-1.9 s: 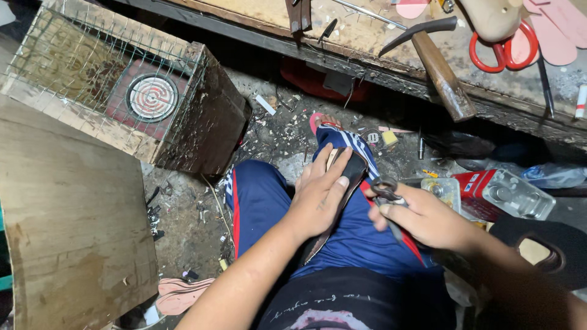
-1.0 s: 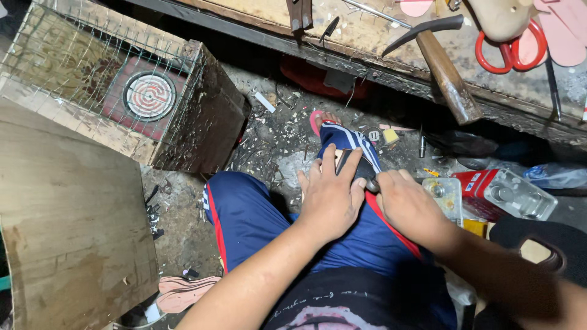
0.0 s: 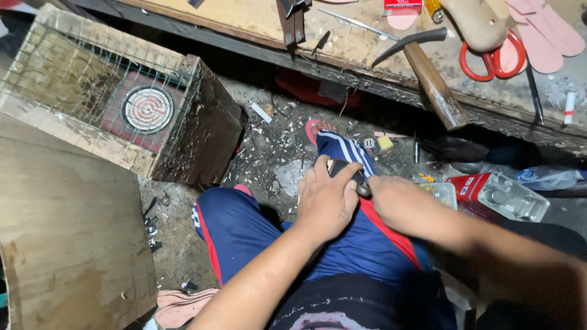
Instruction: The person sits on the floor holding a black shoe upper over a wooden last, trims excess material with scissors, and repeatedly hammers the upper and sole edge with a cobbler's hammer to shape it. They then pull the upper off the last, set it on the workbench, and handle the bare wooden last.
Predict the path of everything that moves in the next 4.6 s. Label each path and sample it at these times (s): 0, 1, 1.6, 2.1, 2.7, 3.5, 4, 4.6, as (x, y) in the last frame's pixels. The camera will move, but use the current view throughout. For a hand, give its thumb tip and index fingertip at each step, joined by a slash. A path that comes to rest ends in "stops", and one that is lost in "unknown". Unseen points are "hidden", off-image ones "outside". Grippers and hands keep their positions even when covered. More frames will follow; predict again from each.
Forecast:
black shoe on wooden last: (345, 171) (346, 183) (333, 212) (318, 228) (321, 229) (314, 227) (308, 209) (328, 189)
metal pincers with gray handles: (365, 190) (362, 191) (366, 189) (352, 199) (342, 233) (341, 237) (366, 258) (374, 264)
left hand: (353, 188)/(360, 164) (352, 188)/(355, 167) (351, 187)/(353, 168) (341, 197)/(343, 180) (329, 238)/(320, 203) (324, 234)/(314, 203) (320, 213)/(307, 180) (326, 203)/(334, 172)
right hand: (374, 194)/(374, 187) (367, 198)/(373, 190) (364, 208)/(373, 196) (356, 210)/(367, 202) (351, 244)/(354, 230) (331, 260)/(331, 250) (367, 279)/(360, 251) (429, 99)/(451, 75)

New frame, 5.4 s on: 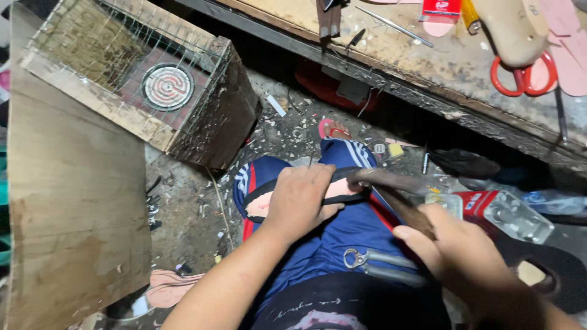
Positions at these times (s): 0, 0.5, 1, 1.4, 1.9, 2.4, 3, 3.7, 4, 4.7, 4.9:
black shoe on wooden last: (312, 192) (310, 191) (310, 189) (308, 188) (302, 188) (305, 188) (313, 194) (301, 201) (296, 204) (281, 228) (281, 225)
cobbler's hammer with wooden handle: (404, 207) (448, 230) (538, 244) (460, 241) (403, 214) (443, 216) (395, 238) (387, 217) (389, 210) (353, 194) (339, 197)
left hand: (339, 211)/(334, 168) (340, 210)/(333, 171) (352, 202)/(339, 168) (347, 200)/(333, 172) (349, 201)/(335, 167) (345, 200)/(338, 152) (330, 216)/(308, 170) (318, 220)/(295, 176) (315, 222)/(289, 180) (248, 198)/(269, 157) (240, 165)/(277, 166)
right hand: (404, 239)/(418, 221) (388, 231)/(402, 212) (424, 234)/(423, 222) (404, 238)/(406, 214) (398, 237)/(414, 220) (417, 239)/(427, 201) (398, 252)/(393, 217) (399, 246)/(400, 211) (404, 241)/(407, 204) (364, 222)/(361, 178) (354, 226)/(350, 187)

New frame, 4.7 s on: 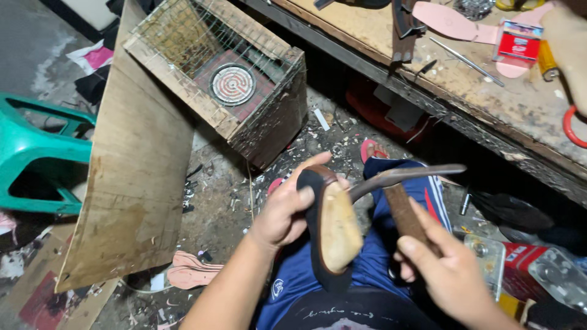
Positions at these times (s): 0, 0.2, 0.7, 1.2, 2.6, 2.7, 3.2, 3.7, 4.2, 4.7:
black shoe on wooden last: (330, 227) (323, 228) (330, 233) (338, 243) (353, 196) (356, 195) (363, 196) (358, 184) (363, 192) (362, 194)
cobbler's hammer with wooden handle: (404, 211) (389, 211) (392, 201) (406, 193) (438, 222) (439, 222) (407, 187) (427, 221) (444, 219) (450, 226)
left hand: (307, 191)/(329, 159) (296, 163)/(329, 171) (313, 168)/(337, 180) (319, 183)/(351, 193) (347, 206)/(334, 185) (350, 206)/(335, 188) (361, 212)/(346, 187) (359, 187)/(337, 171) (359, 205)/(340, 182) (357, 208)/(341, 187)
right hand: (404, 243)/(407, 200) (393, 245)/(394, 206) (405, 238)/(404, 198) (426, 236)/(421, 188) (435, 247)/(440, 215) (435, 241)/(441, 215) (410, 206)/(410, 175) (422, 238)/(422, 217) (442, 236)/(446, 211) (445, 236)/(450, 228)

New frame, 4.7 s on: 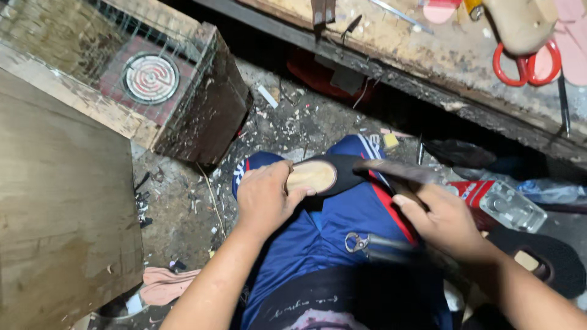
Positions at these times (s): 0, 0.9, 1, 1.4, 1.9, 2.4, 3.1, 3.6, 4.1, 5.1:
black shoe on wooden last: (314, 177) (309, 157) (310, 159) (315, 189) (314, 182) (316, 176) (315, 178) (316, 180) (312, 186) (307, 176)
cobbler's hammer with wooden handle: (405, 189) (391, 180) (410, 170) (413, 186) (381, 187) (396, 193) (407, 164) (416, 175) (369, 176) (428, 174)
left hand: (311, 193)/(291, 174) (309, 135)/(284, 140) (309, 137)/(283, 140) (316, 225)/(294, 162) (304, 211)/(298, 162) (305, 207)/(297, 150) (312, 212)/(305, 161) (314, 210)/(299, 161) (316, 213)/(298, 164) (320, 191)/(303, 157)
right hand: (402, 200)/(406, 190) (383, 190)/(381, 164) (402, 183)/(412, 176) (413, 207)/(416, 177) (380, 204)/(380, 187) (395, 210)/(395, 185) (403, 186)/(414, 150) (415, 190)/(419, 163) (370, 202)/(366, 174) (422, 197)/(431, 158)

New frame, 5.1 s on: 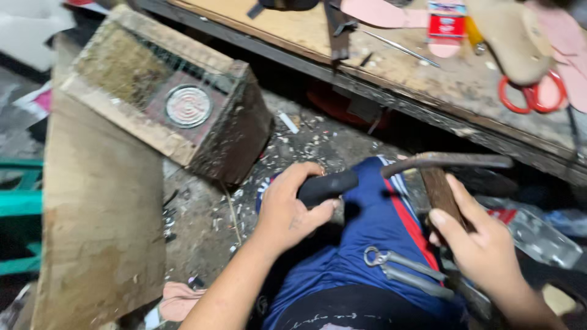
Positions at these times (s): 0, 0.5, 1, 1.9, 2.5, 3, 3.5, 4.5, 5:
black shoe on wooden last: (323, 191) (275, 218) (302, 237) (342, 210) (370, 200) (337, 203) (280, 236) (269, 245) (277, 232)
cobbler's hammer with wooden handle: (440, 194) (338, 208) (356, 210) (395, 199) (515, 249) (517, 237) (326, 224) (341, 202) (466, 88)
left hand: (334, 205)/(320, 174) (258, 194)/(262, 175) (265, 204)/(305, 200) (310, 212)/(328, 180) (390, 226)/(355, 169) (341, 221)/(331, 175) (253, 177)/(289, 184) (239, 192)/(246, 184) (252, 192)/(251, 181)
right hand: (435, 217)/(444, 179) (388, 215)/(387, 166) (378, 223)/(372, 201) (404, 203)/(398, 190) (489, 246)/(487, 202) (488, 230)/(480, 196) (350, 218)/(345, 185) (373, 202)/(372, 184) (466, 86)/(469, 98)

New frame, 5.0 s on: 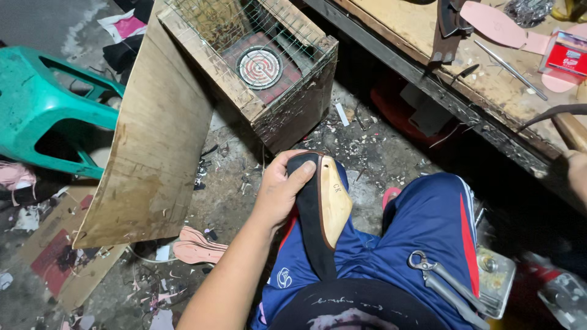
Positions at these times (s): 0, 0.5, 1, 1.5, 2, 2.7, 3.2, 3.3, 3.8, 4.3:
black shoe on wooden last: (321, 211) (359, 189) (363, 187) (338, 182) (340, 193) (291, 172) (293, 166) (293, 168) (341, 173) (381, 178)
metal pincers with gray handles: (444, 283) (428, 271) (453, 281) (379, 252) (381, 245) (420, 215) (488, 78) (488, 73) (501, 72) (501, 72)
cobbler's hammer with wooden handle: (571, 130) (586, 133) stops
left hand: (311, 165)/(310, 155) (325, 181)/(317, 170) (379, 205)/(384, 176) (348, 202)/(343, 154) (349, 213)/(347, 178) (292, 179)/(283, 150) (289, 151)/(287, 133) (289, 147)/(289, 131) (312, 131)/(312, 107) (324, 125)/(349, 93)
right hand: (556, 130)/(553, 144) (425, 289)/(437, 253) (441, 297)/(449, 280) (369, 262)/(346, 231) (373, 253)/(344, 243) (397, 210)/(384, 214) (471, 94)/(505, 75) (469, 88)/(507, 69) (382, 181)/(348, 202) (398, 193)/(364, 211)

